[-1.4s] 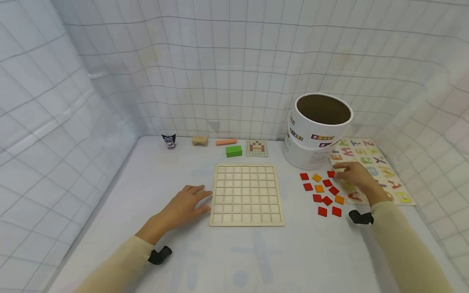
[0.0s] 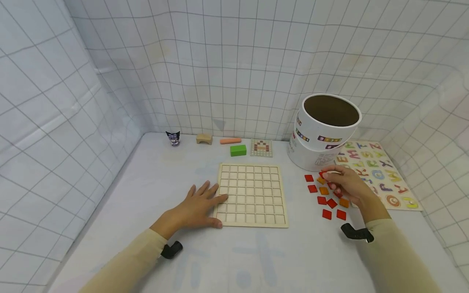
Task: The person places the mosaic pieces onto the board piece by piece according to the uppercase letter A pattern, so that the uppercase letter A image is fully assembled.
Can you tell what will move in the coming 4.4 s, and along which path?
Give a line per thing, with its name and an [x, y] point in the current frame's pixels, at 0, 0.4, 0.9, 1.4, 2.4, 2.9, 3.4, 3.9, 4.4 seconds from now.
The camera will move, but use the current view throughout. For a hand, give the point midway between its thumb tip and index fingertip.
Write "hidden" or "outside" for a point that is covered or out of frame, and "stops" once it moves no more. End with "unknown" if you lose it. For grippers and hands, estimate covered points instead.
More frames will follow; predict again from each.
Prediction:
red square mosaic tile: [322, 174] [275, 174] [252, 168] stops
red square mosaic tile: [309, 178] [309, 178] [309, 178] [309, 178] [309, 178] [308, 177] [308, 175] [284, 173] [261, 174]
right hand: [313, 172] [267, 174] [244, 168] [242, 169] [303, 172] [300, 177] [299, 177] [276, 171] [253, 174]

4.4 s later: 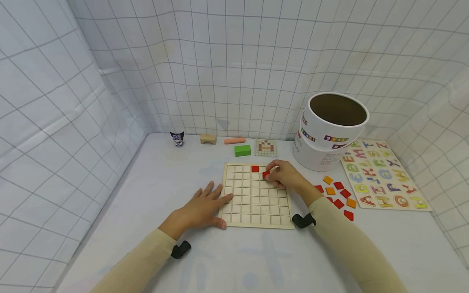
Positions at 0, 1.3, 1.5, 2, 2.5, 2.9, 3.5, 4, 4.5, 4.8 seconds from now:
red square mosaic tile: [320, 189] [320, 189] [320, 189] [318, 188] [317, 188] [314, 179] [288, 175] [273, 184] stops
right hand: [258, 174] [313, 177] [313, 183] [307, 188] [307, 189] [303, 179] [280, 174] [266, 182] stops

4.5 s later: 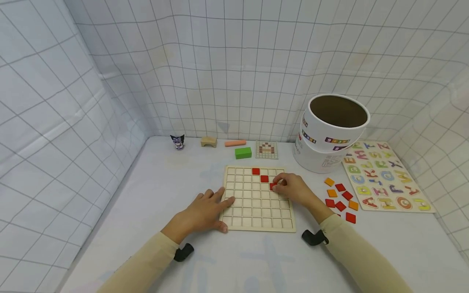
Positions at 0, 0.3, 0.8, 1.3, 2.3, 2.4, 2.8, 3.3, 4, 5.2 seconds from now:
red square mosaic tile: [340, 187] [340, 187] [340, 187] [339, 186] [338, 179] [334, 177] [299, 182] [276, 193] stops
right hand: [265, 185] [265, 185] [323, 176] [328, 186] [327, 178] [323, 176] [291, 182] [269, 194] [273, 195] [333, 194]

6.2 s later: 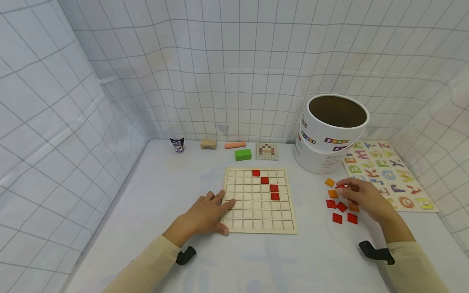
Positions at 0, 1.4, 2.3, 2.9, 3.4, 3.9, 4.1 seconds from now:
red square mosaic tile: [340, 186] [276, 205] stops
red square mosaic tile: [331, 204] [331, 204] [329, 203] [329, 204] [328, 202] [318, 189] [303, 185]
right hand: [327, 188] [279, 200] [318, 201] [316, 203] [311, 204] [304, 189] [290, 184]

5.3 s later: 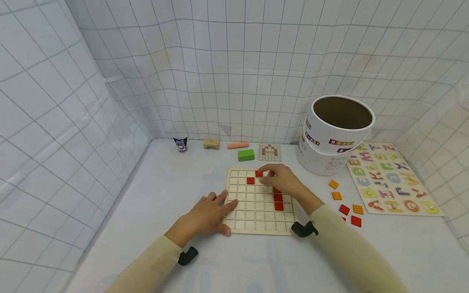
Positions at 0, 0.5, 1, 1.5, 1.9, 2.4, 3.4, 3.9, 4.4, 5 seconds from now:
red square mosaic tile: [344, 210] [344, 210] [343, 208] [344, 206] [346, 198] [322, 183] [247, 185] [242, 187] stops
right hand: [253, 177] [332, 198] [332, 208] [332, 208] [331, 199] [311, 181] [239, 188] [235, 189] [285, 190] [340, 217]

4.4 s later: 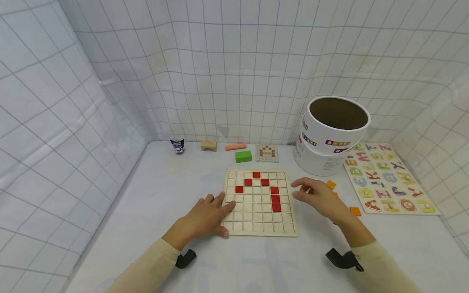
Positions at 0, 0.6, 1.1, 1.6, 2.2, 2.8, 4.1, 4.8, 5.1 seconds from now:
red square mosaic tile: [338, 221] [338, 221] [337, 220] [340, 212] [307, 189] [248, 195] [239, 198] stops
right hand: [282, 190] [337, 217] [329, 222] [327, 211] [299, 189] [241, 194] [299, 209] [343, 223] [343, 221]

